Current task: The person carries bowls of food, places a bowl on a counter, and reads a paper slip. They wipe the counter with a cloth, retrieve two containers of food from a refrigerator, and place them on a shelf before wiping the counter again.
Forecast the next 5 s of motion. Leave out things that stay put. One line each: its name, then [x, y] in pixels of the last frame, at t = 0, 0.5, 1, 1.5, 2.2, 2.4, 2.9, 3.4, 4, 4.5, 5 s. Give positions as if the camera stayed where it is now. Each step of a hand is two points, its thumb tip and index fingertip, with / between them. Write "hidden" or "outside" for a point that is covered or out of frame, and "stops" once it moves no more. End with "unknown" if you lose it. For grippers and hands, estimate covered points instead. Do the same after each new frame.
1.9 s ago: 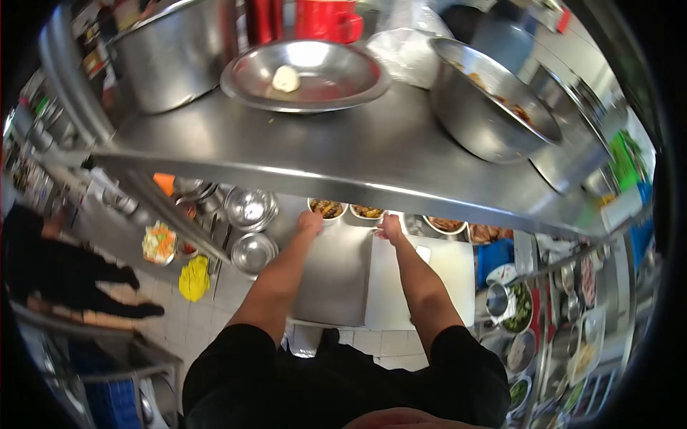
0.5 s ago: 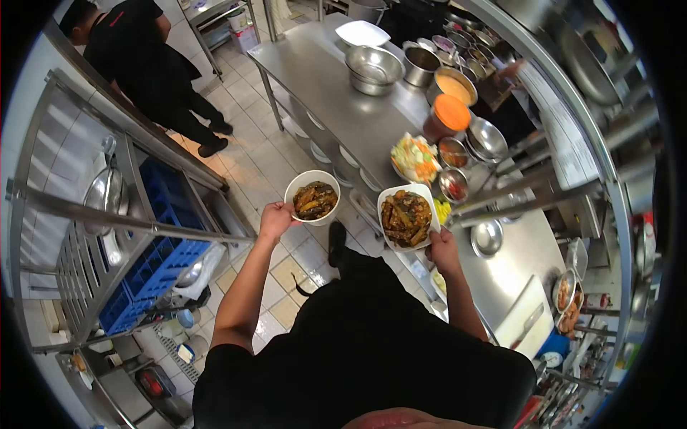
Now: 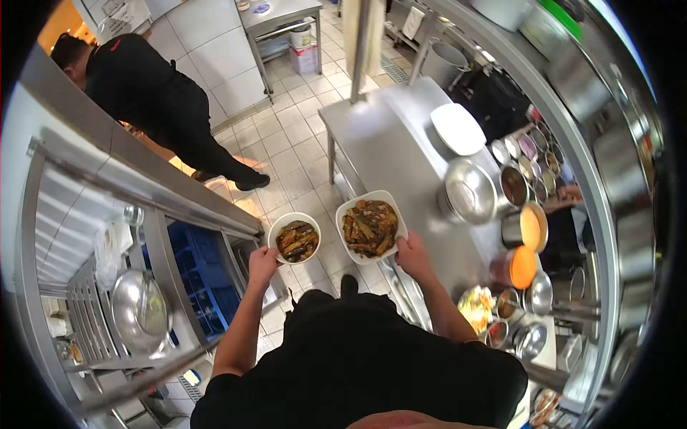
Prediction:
round white tub of braised food: [295, 238] [253, 107] [263, 47] [276, 13] outside outside [262, 2] [262, 2] hidden hidden hidden
square white dish of braised food: [370, 226] [268, 43] outside outside outside outside outside outside hidden hidden hidden
left hand: [276, 250]/[281, 252] [235, 106]/[239, 108] [252, 40]/[255, 42] [269, 7]/[271, 8] outside outside outside outside [286, 49]/[281, 53] [394, 203]/[392, 206] [471, 303]/[465, 299]
right hand: [401, 238]/[395, 236] [319, 91]/[316, 94] [317, 35]/[313, 36] [318, 9]/[320, 12] outside outside outside [321, 9]/[326, 12] [276, 96]/[277, 103] [210, 171]/[210, 164] [246, 240]/[244, 236]

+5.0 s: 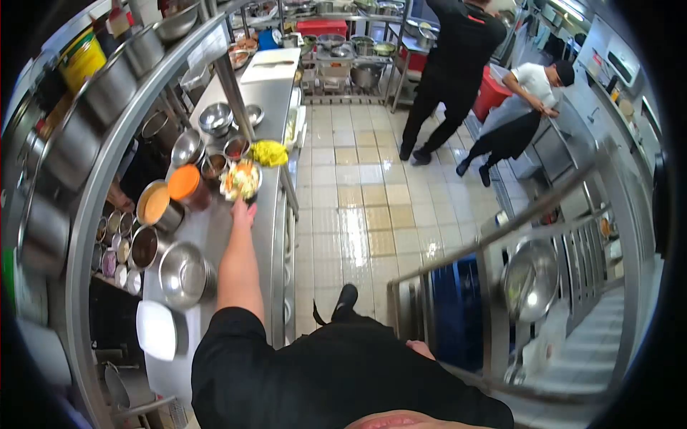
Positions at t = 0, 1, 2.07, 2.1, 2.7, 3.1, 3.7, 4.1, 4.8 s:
steel bowl of chopped vegetables: [240, 181] [282, 104] [220, 86] [221, 85] [220, 88] [220, 88] hidden hidden hidden
left hand: [240, 192]/[242, 199] [275, 114]/[274, 113] [226, 85]/[228, 92] [226, 84]/[229, 92] [332, 141]/[332, 144] [393, 224]/[393, 226] [381, 341]/[380, 340] [420, 345]/[421, 344] outside
right hand: [406, 345]/[407, 349] [377, 147]/[381, 154] [372, 99]/[375, 104] [373, 98]/[376, 104] [357, 102]/[361, 101] [338, 123]/[340, 126] [322, 220]/[322, 221] [262, 421]/outside outside

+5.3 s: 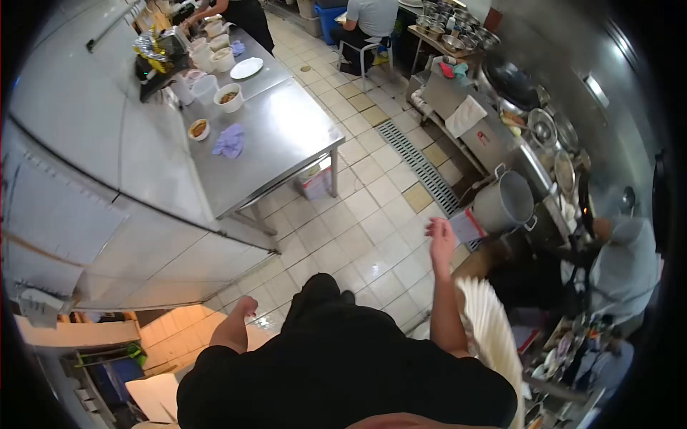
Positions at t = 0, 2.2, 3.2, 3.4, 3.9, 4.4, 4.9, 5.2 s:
left hand: [255, 312]/[252, 312] [294, 29]/[296, 30] [251, 18]/[250, 19] [247, 23]/[245, 23] [238, 19]/[236, 21] [236, 13]/[237, 13] [241, 1]/[240, 3] outside/[243, 0]
right hand: [439, 221]/[432, 220] outside outside outside outside outside [179, 3]/[178, 5] outside/[175, 1]

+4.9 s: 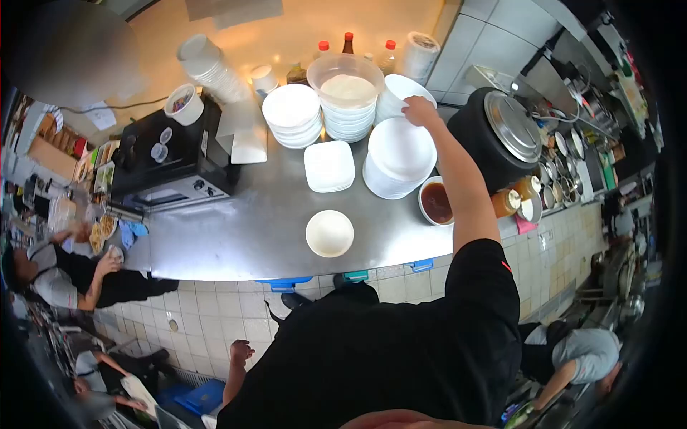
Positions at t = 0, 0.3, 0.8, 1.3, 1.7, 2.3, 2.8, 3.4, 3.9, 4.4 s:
large empty white bowl: [406, 97] [410, 92] [286, 169] [188, 373] [159, 383] [111, 367] [78, 320] [67, 289] [57, 280] [54, 293]
left hand: [244, 345]/[247, 341] [261, 359]/[264, 355] [222, 342]/[223, 340] [183, 400]/[184, 386] [159, 402]/[157, 392] [108, 378]/[108, 372] [76, 332]/[77, 328] [63, 296]/[64, 293] [54, 285]/[55, 284] [52, 295]/[53, 295]
right hand: [406, 110]/[407, 104] [426, 90]/[425, 82] [322, 252]/[302, 252] [185, 386]/[182, 389] [131, 377]/[123, 375] [89, 352]/[86, 349] [69, 328]/[69, 325] [49, 284]/[50, 283] [42, 260]/[43, 258] [36, 246]/[37, 245]

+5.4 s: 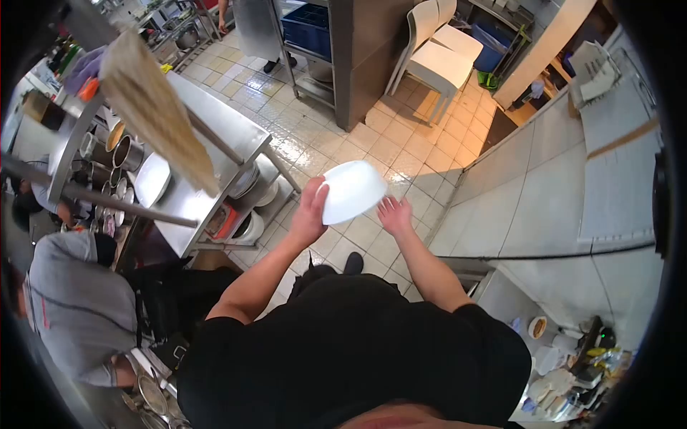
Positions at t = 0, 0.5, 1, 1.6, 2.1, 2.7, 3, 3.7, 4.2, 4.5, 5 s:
large empty white bowl: [352, 192] [281, 62] [243, 54] [201, 46] [156, 39] [115, 89] [114, 96] stops
left hand: [327, 212]/[327, 186] [272, 79]/[257, 64] [244, 60]/[238, 61] [204, 47]/[202, 51] [161, 37]/[158, 41] [119, 84]/[121, 89] [118, 91]/[120, 95] [131, 66]/[134, 67] [200, 37]/[202, 38] [204, 37]/[204, 38] [211, 45]/[214, 45]
right hand: [401, 196]/[386, 193] [367, 74]/[358, 82] [304, 38]/[303, 43] [227, 31]/[229, 33] [227, 22]/[228, 24] [200, 26]/[202, 28] [204, 26]/[204, 28] [163, 40]/[166, 41] [159, 55]/[161, 56] [157, 50]/[159, 51] [165, 50]/[169, 52]

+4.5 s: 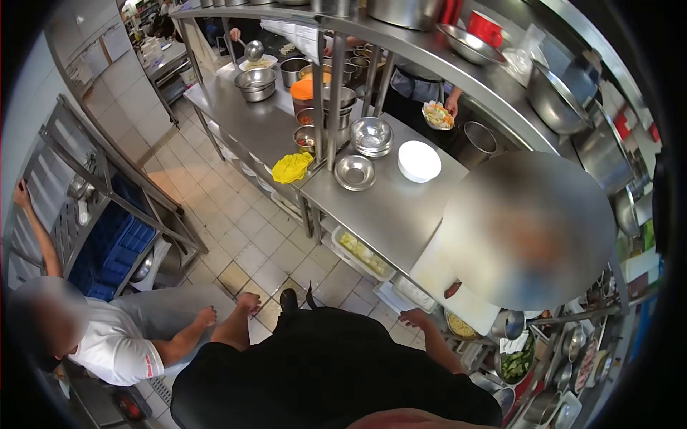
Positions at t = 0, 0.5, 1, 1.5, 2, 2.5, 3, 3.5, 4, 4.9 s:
white paper order slips: [295, 38] [295, 38] [295, 38] [295, 38] [295, 38] [295, 38] [295, 38] [295, 38] [294, 35] [313, 72]
left hand: [259, 296]/[261, 299] [245, 272]/[244, 275] [243, 268]/[242, 267] [256, 240]/[256, 239] [228, 217]/[227, 214] [237, 206]/[240, 205] [225, 213]/[224, 211] [231, 90]/[240, 90] [258, 27]/[267, 25] [293, 72]/[304, 70]
right hand: [401, 313]/[401, 318] [361, 292]/[359, 301] [353, 317]/[354, 326] [350, 286]/[349, 293] [317, 282]/[318, 287] [296, 286]/[297, 291] [307, 284]/[304, 288] [331, 157]/[333, 152] [293, 51]/[299, 41] [297, 77]/[302, 73]

